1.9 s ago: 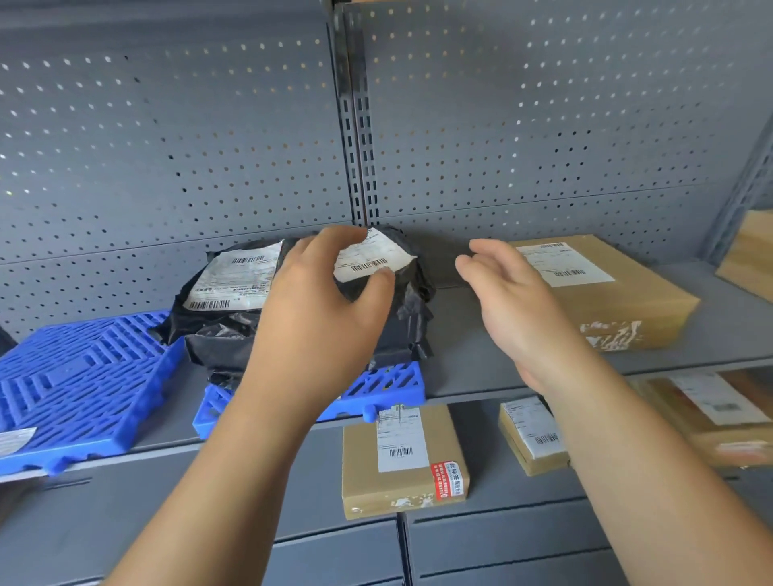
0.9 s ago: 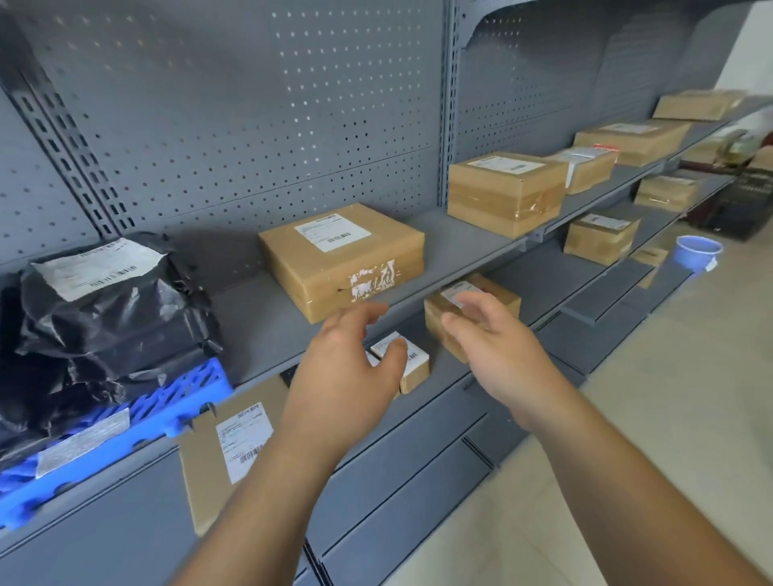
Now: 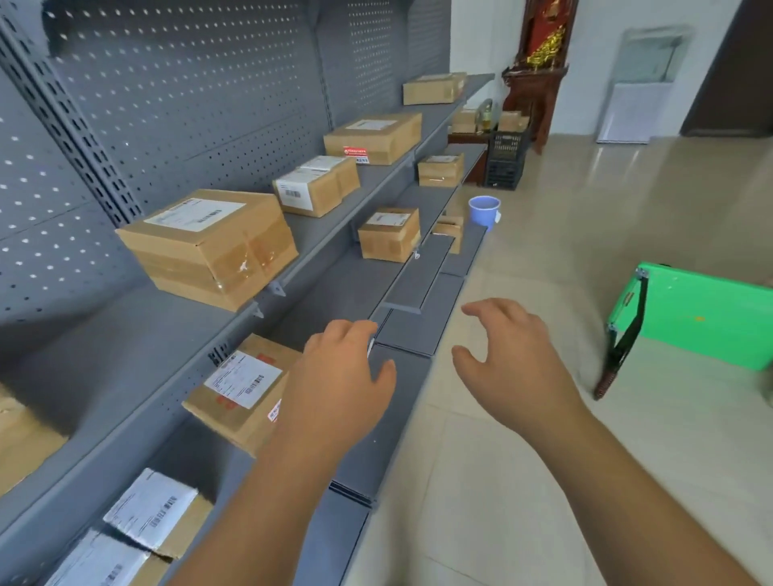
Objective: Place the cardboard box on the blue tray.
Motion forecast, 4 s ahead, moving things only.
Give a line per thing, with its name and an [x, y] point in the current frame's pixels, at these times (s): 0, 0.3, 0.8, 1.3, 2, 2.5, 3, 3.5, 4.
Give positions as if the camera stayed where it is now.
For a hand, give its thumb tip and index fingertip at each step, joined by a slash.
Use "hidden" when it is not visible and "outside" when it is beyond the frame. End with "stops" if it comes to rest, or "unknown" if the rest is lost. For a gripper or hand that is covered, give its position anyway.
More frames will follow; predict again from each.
small cardboard box with white label: [308, 192] [308, 192] [308, 192] [308, 192] [308, 192] [301, 175] [296, 185] [294, 168] [284, 155]
small cardboard box with white label: [335, 176] [335, 176] [335, 176] [335, 176] [335, 176] [323, 168] [325, 167] [324, 152] [318, 119]
left hand: [388, 355]/[373, 319] [409, 272]/[400, 244] [448, 218]/[443, 197] [456, 167]/[449, 159] [342, 163]/[326, 154] [336, 164]/[310, 166] [329, 177]/[304, 167] [332, 157]/[304, 139] [336, 142]/[302, 114]
right hand: [460, 346]/[463, 305] [465, 281]/[473, 249] [489, 231]/[497, 208] [479, 166]/[475, 152] [361, 155]/[354, 146] [325, 160]/[317, 156] [332, 170]/[322, 159] [336, 152]/[319, 139] [337, 121]/[309, 105]

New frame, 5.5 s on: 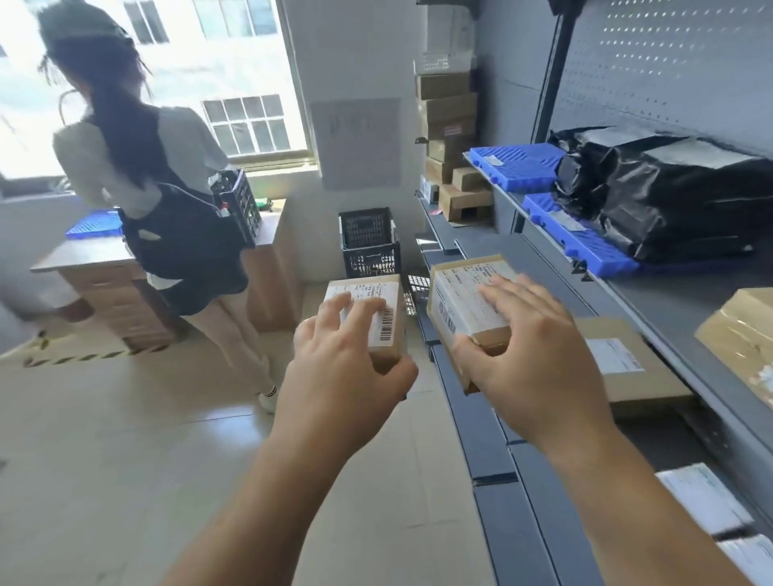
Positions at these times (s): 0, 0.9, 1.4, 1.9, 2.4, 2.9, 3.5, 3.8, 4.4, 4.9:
small cardboard box with white label: [366, 317] [327, 200] [352, 160] [382, 132] [462, 115] [527, 124] [535, 129] [529, 125] stops
small cardboard box with white label: [473, 309] [380, 200] [398, 161] [423, 141] [512, 135] [572, 158] [565, 166] [561, 164] [560, 171] [560, 171]
left hand: [409, 352]/[388, 295] [341, 207]/[335, 187] [367, 161]/[360, 145] [389, 132]/[387, 117] [457, 118]/[462, 100] [513, 125]/[525, 108] [511, 126]/[535, 114] [507, 118]/[531, 108] [499, 115]/[525, 103] [488, 130]/[523, 120]
right hand: [461, 335]/[482, 284] [364, 200]/[375, 184] [387, 157]/[395, 145] [406, 131]/[417, 121] [479, 116]/[499, 106] [533, 130]/[556, 121] [523, 131]/[548, 123] [516, 124]/[541, 122] [510, 130]/[531, 122] [496, 145]/[520, 144]

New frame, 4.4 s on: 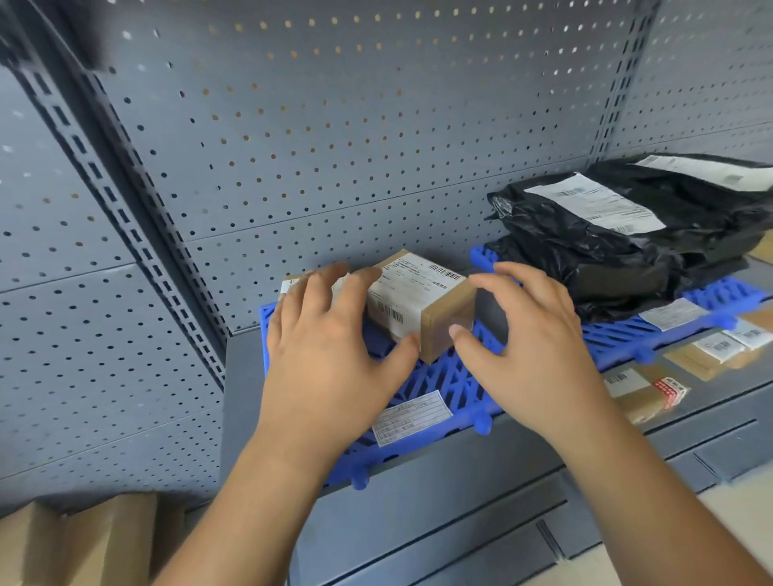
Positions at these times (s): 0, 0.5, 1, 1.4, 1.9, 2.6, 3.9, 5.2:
left hand: [416, 336]/[378, 273] [708, 347]/[643, 270] outside outside outside outside outside/[771, 325] [755, 353]/[716, 336]
right hand: [454, 332]/[470, 282] [717, 344]/[722, 297] outside outside outside outside outside [767, 350]/[747, 333]

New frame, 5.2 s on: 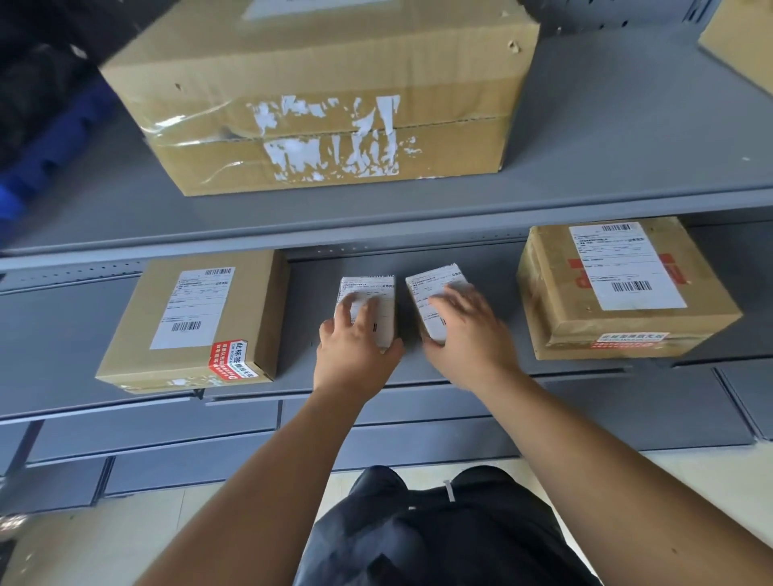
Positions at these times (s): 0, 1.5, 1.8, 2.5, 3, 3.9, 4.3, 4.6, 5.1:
small white-topped cardboard box: [366, 309] outside outside hidden hidden hidden outside outside outside
small white-topped cardboard box: [440, 298] outside outside hidden hidden outside outside outside outside
left hand: [399, 339]/[373, 301] outside unknown
right hand: [429, 340]/[433, 308] outside unknown

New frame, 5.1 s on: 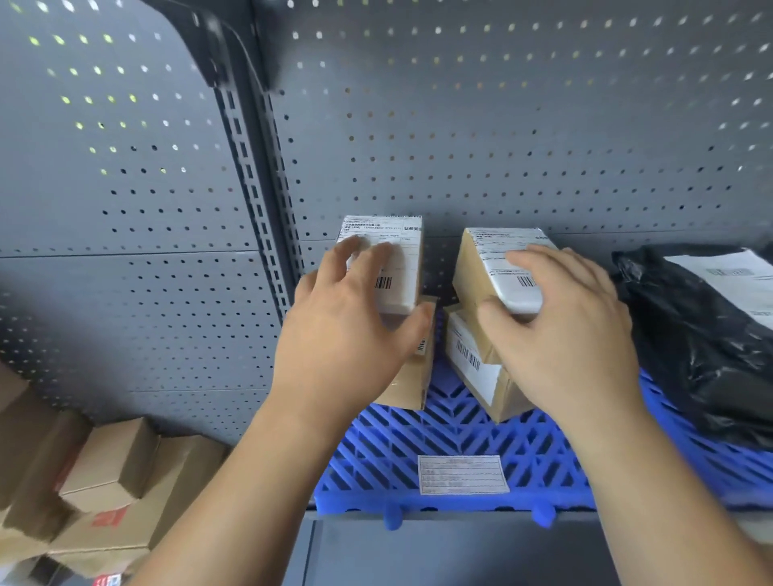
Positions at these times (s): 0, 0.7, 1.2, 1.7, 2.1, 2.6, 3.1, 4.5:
small cardboard box with white label: [408, 369] [408, 369] [408, 369] [397, 381] [410, 382] [422, 381] stops
small cardboard box with white label: [483, 372] [483, 372] [483, 372] [519, 385] [507, 383] stops
small white-topped cardboard box: [383, 263] [414, 284] [400, 298] [393, 301] [407, 302] [408, 302] [413, 301] [414, 297]
small white-topped cardboard box: [505, 278] [519, 294] [532, 299] [533, 301] [510, 299] stops
left hand: [429, 304]/[393, 239] [460, 278]/[403, 235] [347, 240]/[342, 224] [327, 289]/[375, 289] [347, 297]/[396, 291] [365, 302]/[413, 292] [348, 286]/[377, 288] [361, 281]/[404, 279]
right hand: [492, 304]/[508, 259] [550, 257]/[549, 227] [623, 247]/[578, 226] [610, 270]/[541, 279] [599, 297]/[535, 282] [593, 295]/[533, 284] [557, 294]/[543, 259] [579, 277]/[530, 265]

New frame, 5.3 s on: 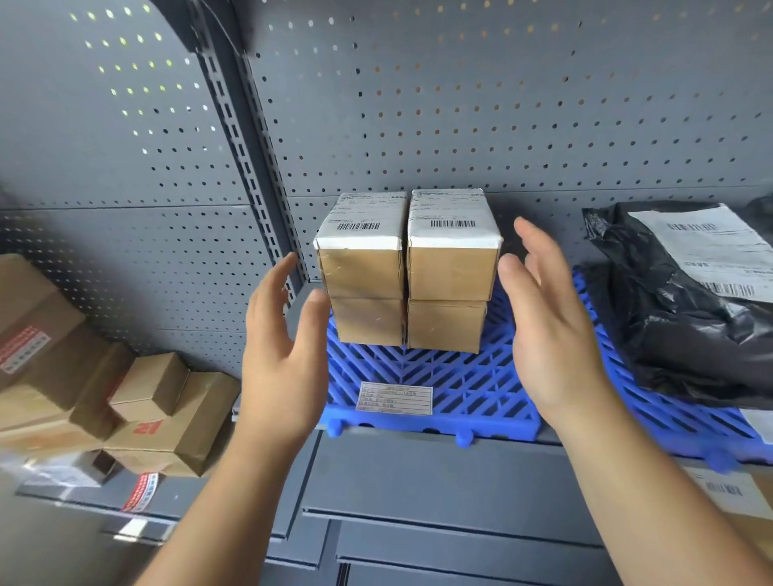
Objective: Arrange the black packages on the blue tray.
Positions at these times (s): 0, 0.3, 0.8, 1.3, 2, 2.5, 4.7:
left hand: [311, 291]/[295, 252] [354, 319]/[328, 267] [494, 396]/[478, 325] outside outside/[772, 267] [633, 232]/[641, 221] [667, 247]/[738, 246]
right hand: [509, 260]/[515, 217] [485, 310]/[523, 243] [628, 409]/[686, 340] outside outside outside outside

